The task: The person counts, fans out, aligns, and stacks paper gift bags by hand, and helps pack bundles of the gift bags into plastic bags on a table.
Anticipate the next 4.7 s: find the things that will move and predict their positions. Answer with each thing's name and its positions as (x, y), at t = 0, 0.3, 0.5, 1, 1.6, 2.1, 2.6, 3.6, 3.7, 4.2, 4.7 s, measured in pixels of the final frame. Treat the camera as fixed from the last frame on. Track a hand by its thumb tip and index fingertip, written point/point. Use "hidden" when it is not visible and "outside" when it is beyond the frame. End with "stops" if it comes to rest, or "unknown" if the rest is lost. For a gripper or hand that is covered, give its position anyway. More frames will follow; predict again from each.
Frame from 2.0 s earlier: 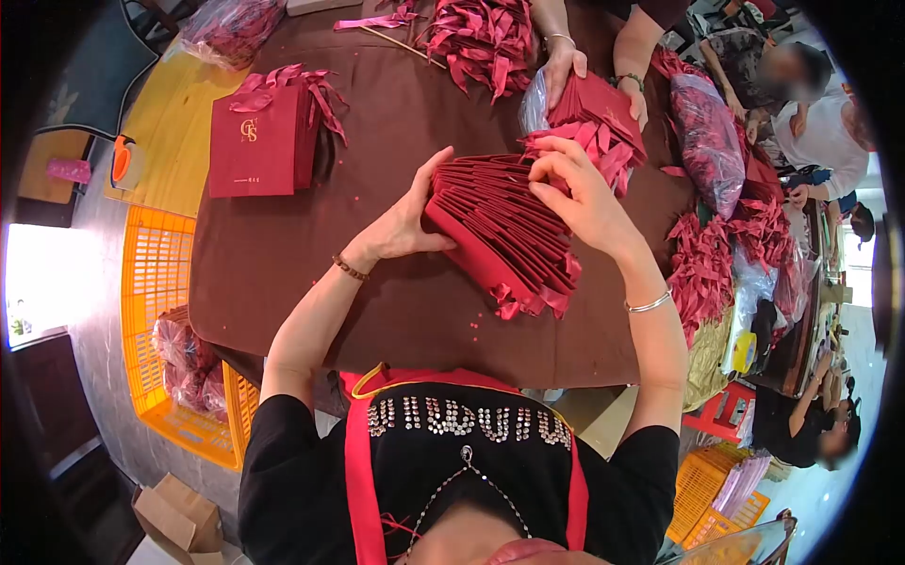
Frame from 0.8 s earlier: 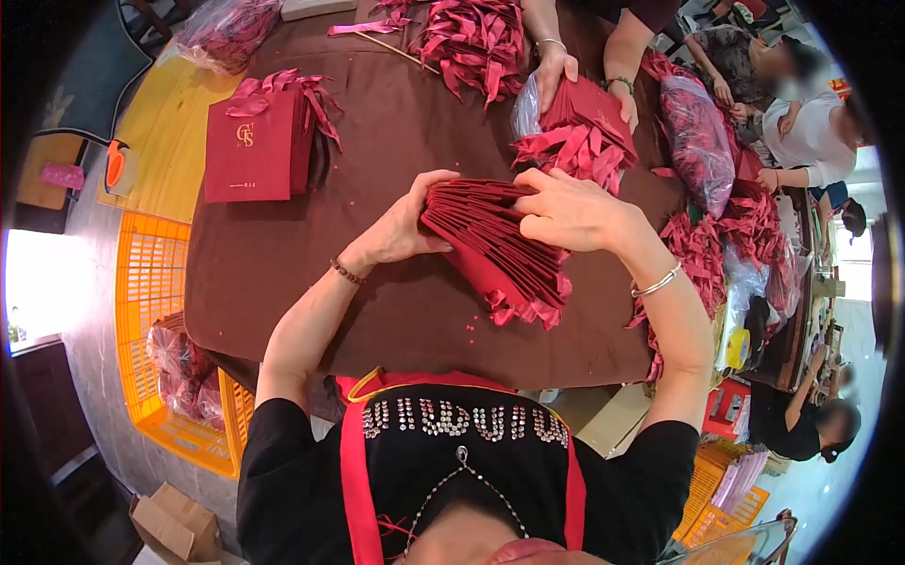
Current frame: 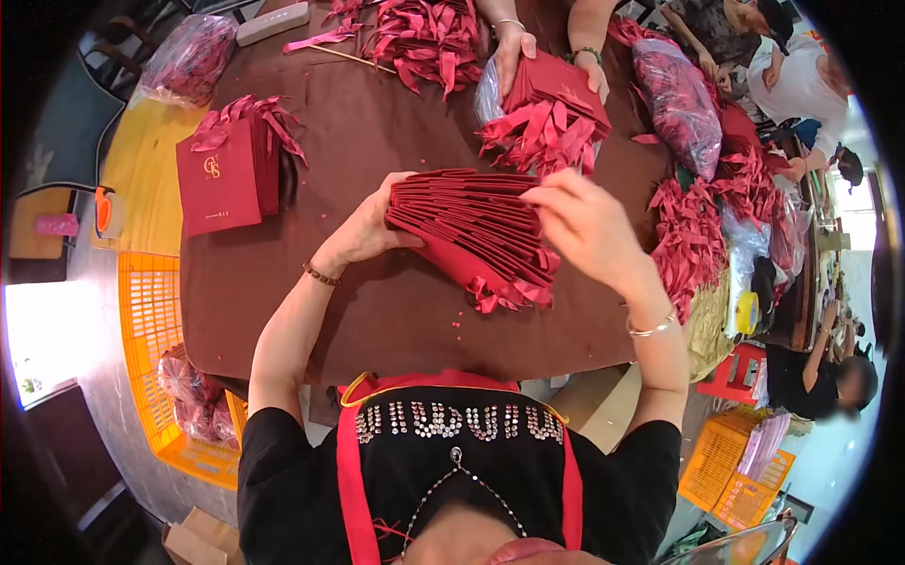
stack of red paper gift bags: (474, 233) (471, 233) (467, 235) (477, 234) (466, 253) (488, 256) (457, 261) (435, 251) (435, 253) (429, 249) (441, 250)
left hand: (422, 244)/(423, 178) (422, 244)/(422, 179) (421, 245)/(423, 182) (421, 244)/(425, 182) (426, 248)/(413, 173) (441, 283)/(445, 186) (428, 275)/(403, 200) (378, 214)/(393, 194) (366, 213)/(388, 207) (395, 218)/(395, 184) (398, 249)/(409, 207)
right hand: (558, 213)/(541, 196) (513, 222)/(501, 204) (495, 239)/(506, 216) (563, 228)/(576, 239) (519, 346)/(548, 208) (568, 228)/(581, 190) (520, 261)/(525, 213) (447, 280)/(494, 210) (445, 273)/(484, 208) (441, 265)/(470, 221) (474, 282)/(489, 239)

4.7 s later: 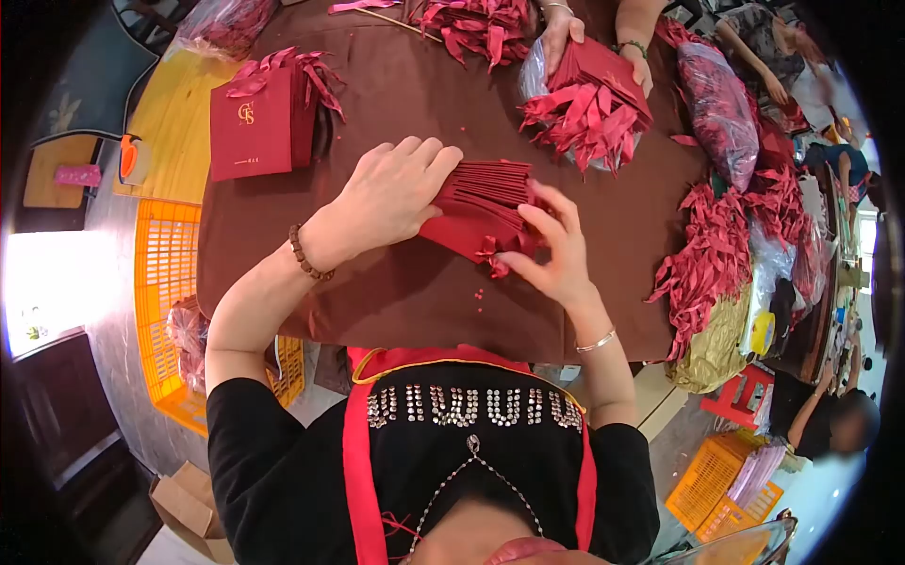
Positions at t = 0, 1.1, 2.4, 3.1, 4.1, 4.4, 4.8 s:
stack of red paper gift bags: (477, 212) (439, 195) (441, 155) (437, 176) (473, 190) (499, 218) (538, 201)
left hand: (431, 207)/(449, 163) (427, 216)/(413, 165) (411, 208)/(359, 137) (409, 216)/(388, 159) (462, 222)/(429, 84) (486, 206)/(537, 106) (491, 206)/(541, 139)
right hand: (505, 251)/(526, 206) (462, 216)/(459, 136) (452, 196)/(463, 144) (437, 206)/(441, 173) (502, 201)/(500, 155) (506, 198)/(499, 158) (530, 222)/(570, 170)

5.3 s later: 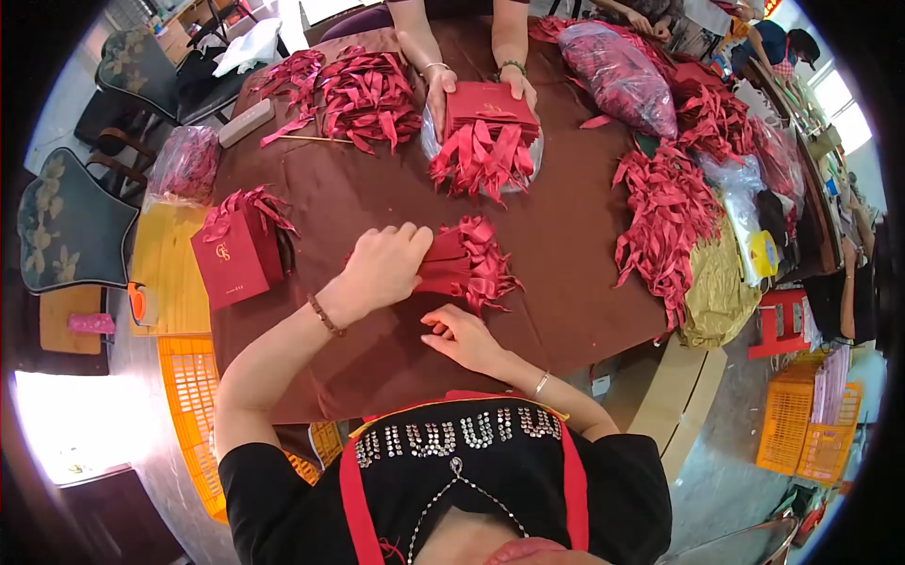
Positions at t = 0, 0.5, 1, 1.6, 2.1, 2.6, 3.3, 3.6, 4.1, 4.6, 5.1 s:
stack of red paper gift bags: (445, 263) (430, 202) (495, 51) (492, 81) (485, 90) stops
stack of red paper gift bags: (368, 96) (368, 96) (368, 96) (368, 96) (368, 96) (368, 96) (368, 96) (373, 104) (348, 90) (300, 54) (372, 244)
left hand: (416, 278)/(417, 249) (406, 208)/(410, 165) (483, 40)/(484, 40) (484, 67)/(480, 67) (476, 77)/(468, 85) (467, 86)/(467, 93) (392, 44)/(381, 34) (382, 72)/(372, 64) (335, 81)/(343, 82) (278, 79)/(294, 69) (378, 285)/(328, 255)
right hand: (429, 336)/(428, 322) (448, 294)/(463, 284) (525, 41)/(530, 43) (519, 72)/(523, 76) (516, 80)/(521, 81) (521, 78)/(498, 82) (497, 90)/(520, 68) (411, 122)/(403, 128) (348, 93)/(358, 89) (316, 103)/(333, 60) (439, 258)/(420, 213)

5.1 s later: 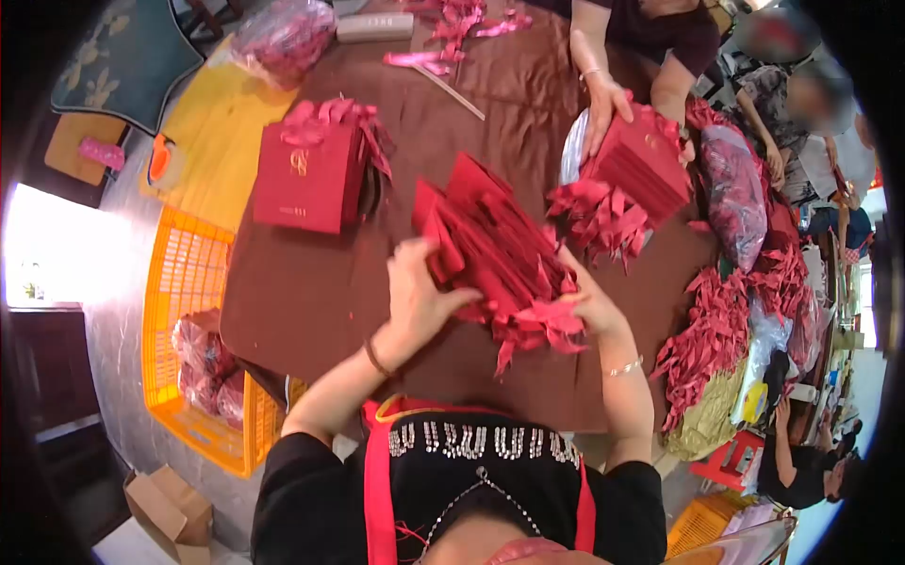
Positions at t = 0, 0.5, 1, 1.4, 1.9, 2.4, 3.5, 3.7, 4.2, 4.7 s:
stack of red paper gift bags: (495, 254) (492, 267) (480, 271) (473, 281) (457, 300) (406, 290) (389, 324) (386, 327) (447, 315) (472, 310)
left hand: (474, 295)/(440, 239) (454, 307)/(419, 198) (472, 307)/(419, 216) (432, 308)/(421, 232) (451, 298)/(437, 222) (414, 298)/(406, 234) (350, 362)/(351, 241) (335, 358)/(333, 265) (421, 285)/(445, 228) (478, 269)/(497, 209)
right hand: (556, 306)/(548, 243) (545, 315)/(535, 241) (529, 323)/(541, 241) (536, 310)/(544, 233) (465, 360)/(499, 283) (385, 383)/(416, 298) (454, 306)/(449, 251) (455, 318)/(446, 245) (478, 320)/(535, 240) (494, 301)/(553, 273)

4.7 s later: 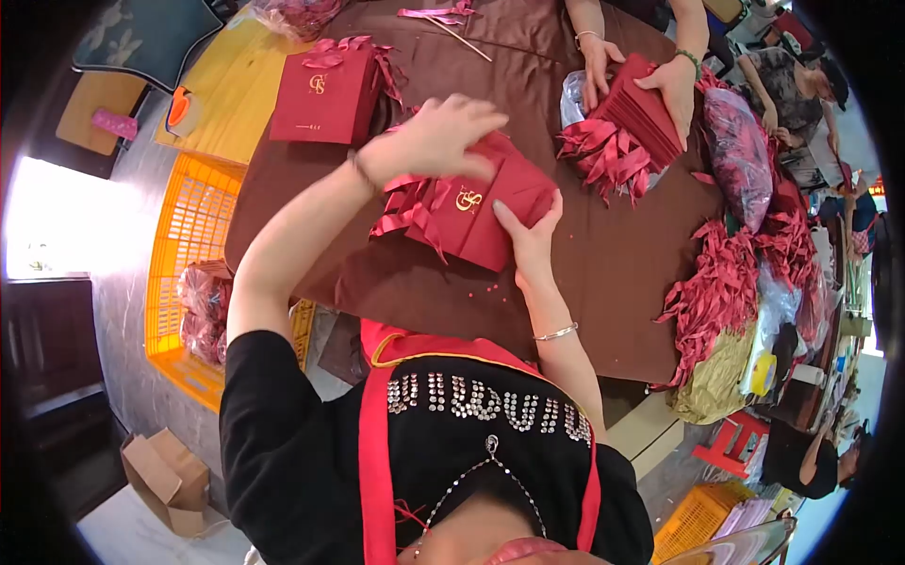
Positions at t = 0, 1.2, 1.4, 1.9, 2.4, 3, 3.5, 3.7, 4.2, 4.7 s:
small bunch of red gift bags: hidden (435, 335) (427, 322) (421, 239) (444, 194) (466, 178) (427, 184) (417, 179) (484, 198) (425, 206)
left hand: (480, 167)/(498, 113) (398, 312)/(414, 288) (381, 319)/(400, 290) (323, 261)/(317, 236) (366, 245)/(359, 217) (359, 202)/(352, 178) (364, 202)/(364, 189) (364, 196)/(369, 182) (399, 191)/(420, 182) (380, 229)/(377, 195)
right hand: (497, 208)/(556, 192) (425, 308)/(395, 278) (422, 305)/(399, 269) (437, 241)/(453, 183) (480, 209)/(521, 158) (561, 187)/(567, 168) (605, 192)/(607, 176) (595, 191)/(597, 170) (559, 188)/(550, 173) (499, 185)/(505, 161)

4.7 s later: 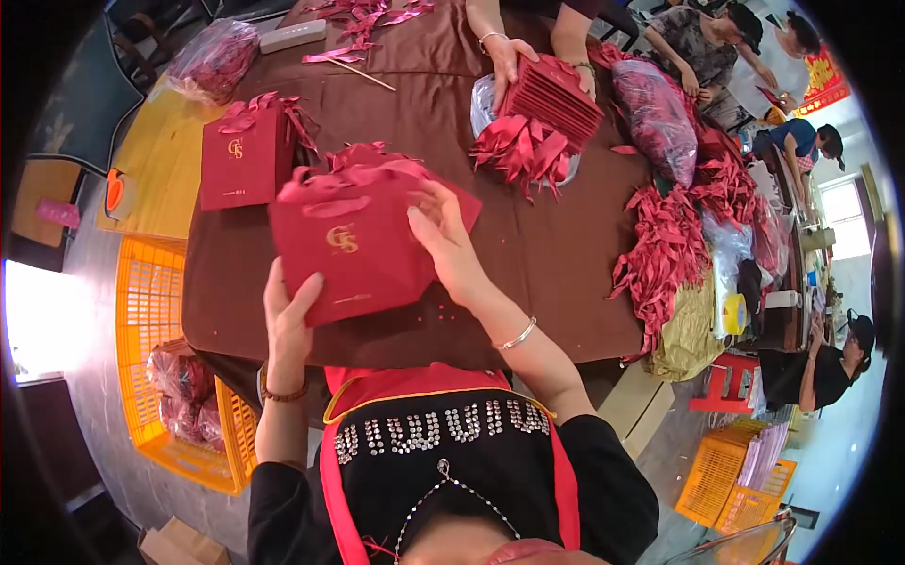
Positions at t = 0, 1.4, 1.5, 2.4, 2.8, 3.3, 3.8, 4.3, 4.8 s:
stack of red paper gift bags: (450, 209) (450, 209) (450, 209) (450, 209) (450, 209) (397, 230) (428, 208) stops
small bunch of red gift bags: (351, 247) (240, 280) (228, 283) (289, 351) (284, 337) (276, 292) (240, 293) (204, 323) (273, 348)
red gift bag with ribbon handles: hidden hidden hidden hidden hidden (387, 234) (343, 244) (320, 242) (320, 242)
left hand: (314, 278)/(305, 247) (227, 318)/(226, 295) (217, 324)/(215, 302) (272, 387)/(252, 364) (282, 371)/(259, 349) (273, 334)/(266, 306) (239, 337)/(232, 313) (214, 362)/(203, 340) (278, 378)/(251, 363)
right hand: (415, 210)/(418, 186) (413, 279)/(423, 275) (358, 320)/(355, 311) (325, 334)/(310, 309) (306, 329)/(306, 297) (415, 253)/(436, 202) (380, 266)/(382, 224) (323, 384)/(292, 365) (334, 356)/(334, 346)

